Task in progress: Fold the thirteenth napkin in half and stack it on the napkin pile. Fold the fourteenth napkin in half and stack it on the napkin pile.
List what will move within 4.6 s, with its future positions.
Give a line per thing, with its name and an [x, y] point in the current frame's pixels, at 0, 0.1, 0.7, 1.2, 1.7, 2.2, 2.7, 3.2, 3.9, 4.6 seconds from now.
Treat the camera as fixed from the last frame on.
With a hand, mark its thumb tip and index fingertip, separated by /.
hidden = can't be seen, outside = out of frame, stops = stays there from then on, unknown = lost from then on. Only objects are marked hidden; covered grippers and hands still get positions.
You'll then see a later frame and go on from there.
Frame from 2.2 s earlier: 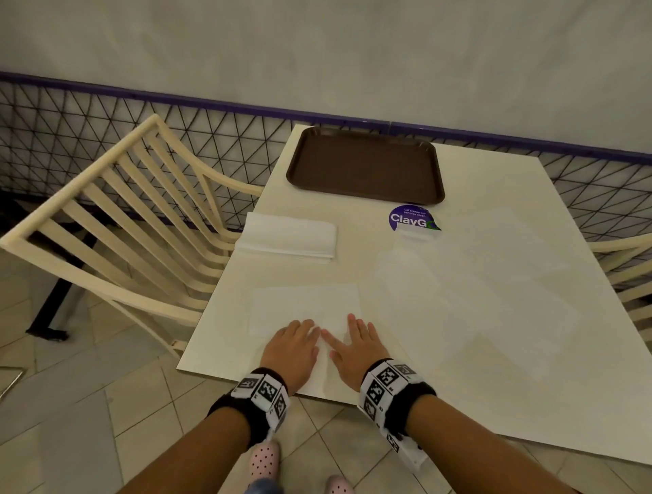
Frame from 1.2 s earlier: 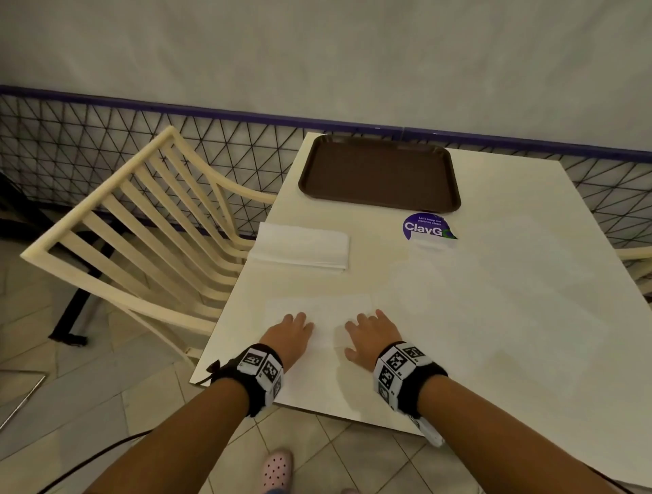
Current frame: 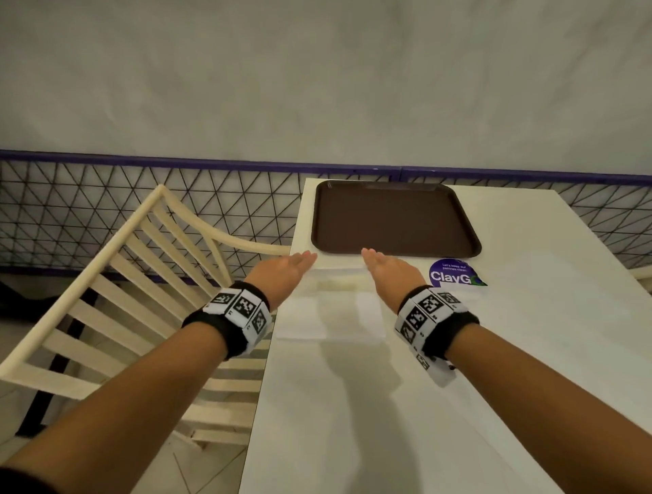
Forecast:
white paper napkin: [334, 275] [334, 279] [328, 312] stops
white paper napkin: [601, 382] [601, 382] [601, 382] [601, 382] [599, 383] [577, 379] [576, 376] [530, 348] [364, 393] [367, 380]
left hand: [286, 272]/[317, 244] [287, 282]/[319, 255] [285, 329]/[315, 309] [324, 349]/[327, 328] [390, 347]/[380, 353] [464, 381]/[449, 391] [489, 375]/[485, 360] [509, 366]/[504, 352] [330, 435]/[322, 435] [327, 376]/[312, 380]
right hand: [384, 271]/[362, 242] [381, 277]/[359, 249] [370, 329]/[349, 303] [359, 341]/[363, 315] [535, 383]/[544, 363] [535, 383]/[531, 369] [545, 377]/[537, 366] [530, 417]/[528, 400] [424, 404]/[416, 404] [412, 375]/[418, 374]

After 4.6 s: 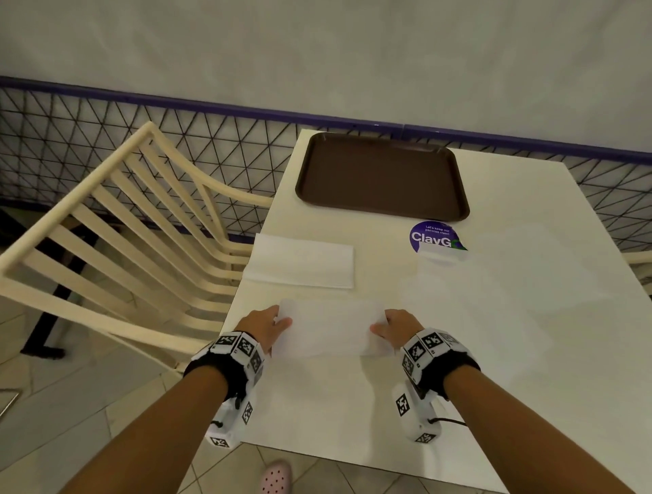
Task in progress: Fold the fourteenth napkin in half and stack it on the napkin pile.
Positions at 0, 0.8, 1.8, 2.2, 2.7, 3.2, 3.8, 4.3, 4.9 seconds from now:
white paper napkin: [332, 327] [330, 331] [332, 336] [334, 338] [335, 343] [333, 342] [328, 334] [304, 254] [299, 254]
left hand: [289, 316]/[276, 320] [289, 318]/[272, 322] [326, 341]/[305, 321] [308, 346]/[290, 327] [324, 368]/[324, 333] [294, 374]/[291, 353] [283, 403]/[292, 373] [279, 232]/[291, 228] [240, 301]/[266, 279]
right hand: [373, 325]/[380, 325] [374, 326]/[386, 330] [336, 363]/[332, 330] [366, 374]/[361, 345] [370, 371]/[355, 347] [364, 356]/[358, 342] [344, 366]/[346, 339] [344, 239]/[335, 228] [336, 271]/[323, 253]

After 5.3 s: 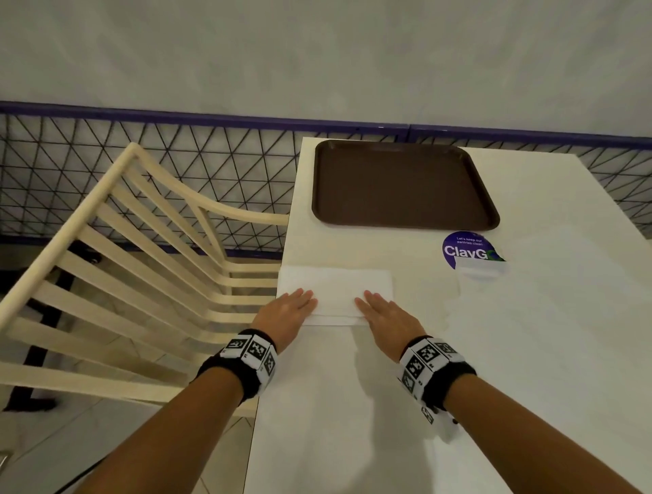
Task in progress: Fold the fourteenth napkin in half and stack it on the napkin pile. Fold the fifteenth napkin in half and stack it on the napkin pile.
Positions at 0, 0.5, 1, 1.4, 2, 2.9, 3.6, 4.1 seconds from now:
white paper napkin: [535, 344] [535, 344] [535, 344] [533, 348] [536, 340] [393, 376] [366, 387] [353, 380]
left hand: [275, 347]/[298, 321] [330, 326]/[332, 308] [455, 358]/[450, 329] [488, 369]/[491, 337] [486, 364]/[493, 343] [371, 485]/[373, 455] [329, 409]/[306, 393] [319, 397]/[301, 412]
right hand: [374, 313]/[354, 288] [384, 321]/[389, 298] [525, 371]/[529, 354] [513, 403]/[522, 372] [530, 386]/[521, 378] [449, 414]/[446, 419] [408, 387]/[408, 369] [396, 358]/[419, 369]

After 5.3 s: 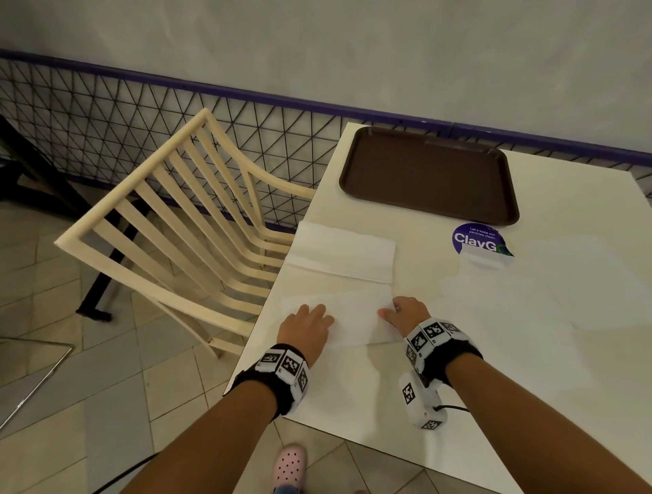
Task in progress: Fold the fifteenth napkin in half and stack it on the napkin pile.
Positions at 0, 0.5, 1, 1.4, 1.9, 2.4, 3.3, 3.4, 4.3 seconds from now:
white paper napkin: [341, 319] [342, 315] [340, 320] [340, 324] [342, 319] [349, 289] [345, 250] stops
white paper napkin: [515, 326] [515, 326] [515, 326] [515, 326] [515, 326] [515, 326] [515, 326] [515, 326] [511, 308]
left hand: [320, 324]/[330, 310] [323, 334]/[329, 317] [325, 341]/[347, 313] [323, 362]/[316, 339] [327, 343]/[339, 314] [328, 273]/[347, 264] [292, 282]/[315, 269] [294, 280]/[315, 266] [363, 283]/[352, 287]
right hand: [379, 308]/[388, 320] [335, 357]/[333, 330] [390, 356]/[380, 331] [389, 352]/[375, 333] [379, 338]/[374, 329] [391, 298]/[391, 295] [381, 277]/[365, 251] [382, 275]/[365, 248] [456, 317]/[468, 298]

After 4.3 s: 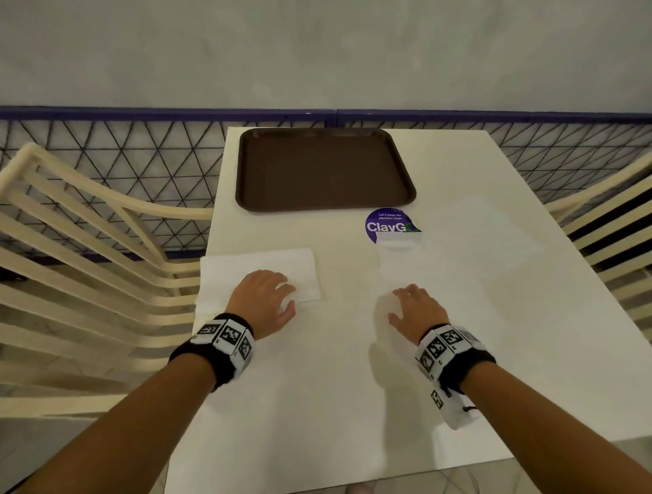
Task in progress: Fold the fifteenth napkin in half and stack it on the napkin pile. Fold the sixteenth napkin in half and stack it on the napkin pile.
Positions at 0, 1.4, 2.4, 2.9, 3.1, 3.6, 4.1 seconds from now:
white paper napkin: [433, 287] [428, 301] [387, 306] [301, 386] [302, 376] [300, 353] [300, 348]
left hand: [291, 311]/[282, 316] [391, 347]/[406, 321] [355, 316]/[359, 302] [256, 421]/[250, 416] [255, 406]/[241, 405] [260, 355]/[243, 371] [258, 342]/[239, 362]
right hand: [390, 310]/[394, 287] [441, 312]/[434, 298] [413, 323]/[387, 308] [345, 375]/[349, 390] [344, 364]/[350, 353] [338, 342]/[349, 342] [339, 335]/[353, 332]

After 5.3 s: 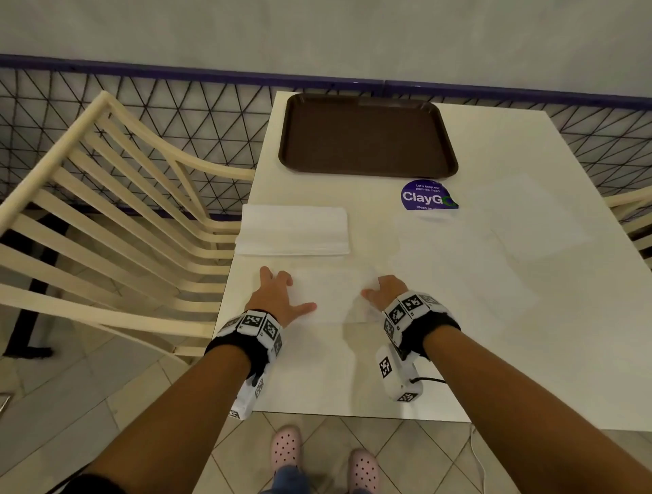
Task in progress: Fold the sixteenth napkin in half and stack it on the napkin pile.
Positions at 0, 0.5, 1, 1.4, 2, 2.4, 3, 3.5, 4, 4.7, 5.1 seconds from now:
white paper napkin: [328, 296] [333, 296] [331, 298] [330, 300] [331, 301] [333, 292] [330, 289] [290, 209] [287, 220] [288, 226] [288, 227]
left hand: [314, 305]/[288, 284] [313, 305]/[287, 283] [311, 304]/[284, 279] [350, 336]/[338, 317] [296, 315]/[279, 295] [311, 307]/[327, 285] [310, 297]/[321, 287] [260, 181]/[277, 172] [247, 234]/[276, 215] [271, 259]/[280, 235] [329, 265]/[331, 260]
right hand: [363, 289]/[376, 285] [315, 332]/[314, 303] [363, 338]/[360, 309] [361, 338]/[351, 310] [365, 322]/[363, 316] [361, 317]/[358, 304] [360, 316]/[357, 300] [350, 186]/[334, 171] [332, 232]/[316, 215] [315, 252]/[326, 236] [414, 293]/[430, 277]

